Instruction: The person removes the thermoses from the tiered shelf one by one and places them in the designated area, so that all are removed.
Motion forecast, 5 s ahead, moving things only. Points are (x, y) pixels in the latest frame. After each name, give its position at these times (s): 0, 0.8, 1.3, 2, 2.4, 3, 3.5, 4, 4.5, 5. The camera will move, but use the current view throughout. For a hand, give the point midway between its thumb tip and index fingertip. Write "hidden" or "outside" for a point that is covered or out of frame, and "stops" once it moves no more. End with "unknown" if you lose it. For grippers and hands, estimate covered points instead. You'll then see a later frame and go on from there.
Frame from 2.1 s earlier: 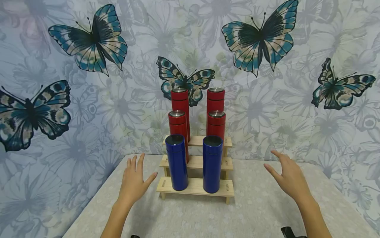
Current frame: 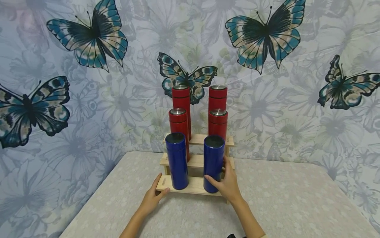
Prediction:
blue thermos: (213, 165) (239, 153) (263, 140) (258, 149) (255, 152) (254, 155) stops
right hand: (208, 164) (232, 158) (259, 143) (255, 148) (252, 150) (251, 154) (252, 156) (249, 149) (208, 152) (180, 158)

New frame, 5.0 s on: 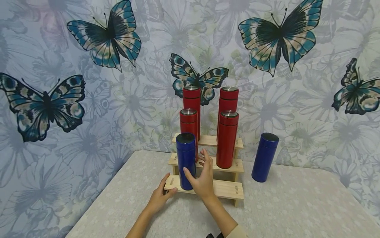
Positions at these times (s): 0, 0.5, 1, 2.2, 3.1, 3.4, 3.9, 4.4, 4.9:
blue thermos: (186, 161) (187, 162) (187, 162) (222, 144) (299, 139) (298, 148) (298, 159) stops
right hand: (190, 158) (183, 164) (183, 165) (217, 151) (290, 145) (291, 152) (292, 161) (291, 162) (290, 164)

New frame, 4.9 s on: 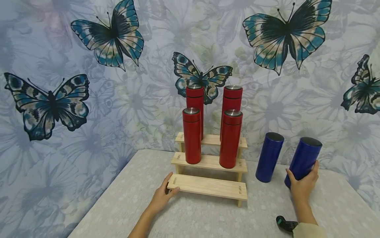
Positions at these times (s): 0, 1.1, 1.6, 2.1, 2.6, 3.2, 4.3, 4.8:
blue thermos: (303, 163) (301, 168) (302, 176) stops
glossy red thermos: (230, 139) (230, 139) (230, 139) (230, 139) (230, 139) (231, 139) (262, 148) (294, 158)
right hand: (296, 165) (299, 169) (298, 161) (252, 143) (230, 141) (226, 142) (257, 154) (288, 163)

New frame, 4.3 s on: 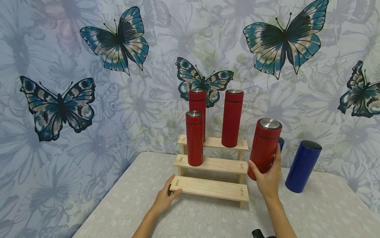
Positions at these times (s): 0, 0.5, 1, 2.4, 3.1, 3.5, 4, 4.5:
glossy red thermos: (264, 149) (295, 158) (319, 171) (320, 183) stops
right hand: (258, 154) (288, 163) (311, 175) (313, 186) (314, 187) (323, 184) (298, 161) (237, 135)

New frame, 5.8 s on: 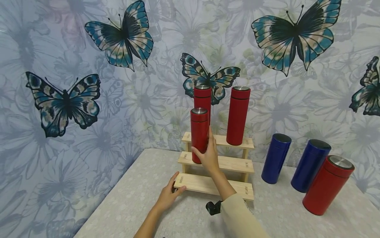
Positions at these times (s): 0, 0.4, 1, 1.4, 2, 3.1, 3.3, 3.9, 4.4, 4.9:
glossy red thermos: (200, 136) (200, 136) (217, 141) (241, 141) (279, 151) (289, 175) (288, 178) (288, 178) (289, 178) (291, 178)
right hand: (196, 137) (197, 138) (213, 144) (237, 144) (273, 155) (284, 176) (283, 178) (282, 179) (282, 179) (295, 178)

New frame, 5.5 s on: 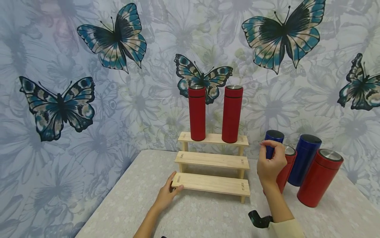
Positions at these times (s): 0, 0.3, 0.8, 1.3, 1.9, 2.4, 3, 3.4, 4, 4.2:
matte red thermos: (232, 114) (232, 114) (232, 114) (232, 115) (235, 124) (259, 136) (333, 167) (357, 191) (348, 205) (344, 206)
right hand: (260, 143) (243, 129) (231, 125) (228, 125) (231, 136) (255, 152) (322, 183) (343, 202) (337, 212) (335, 212)

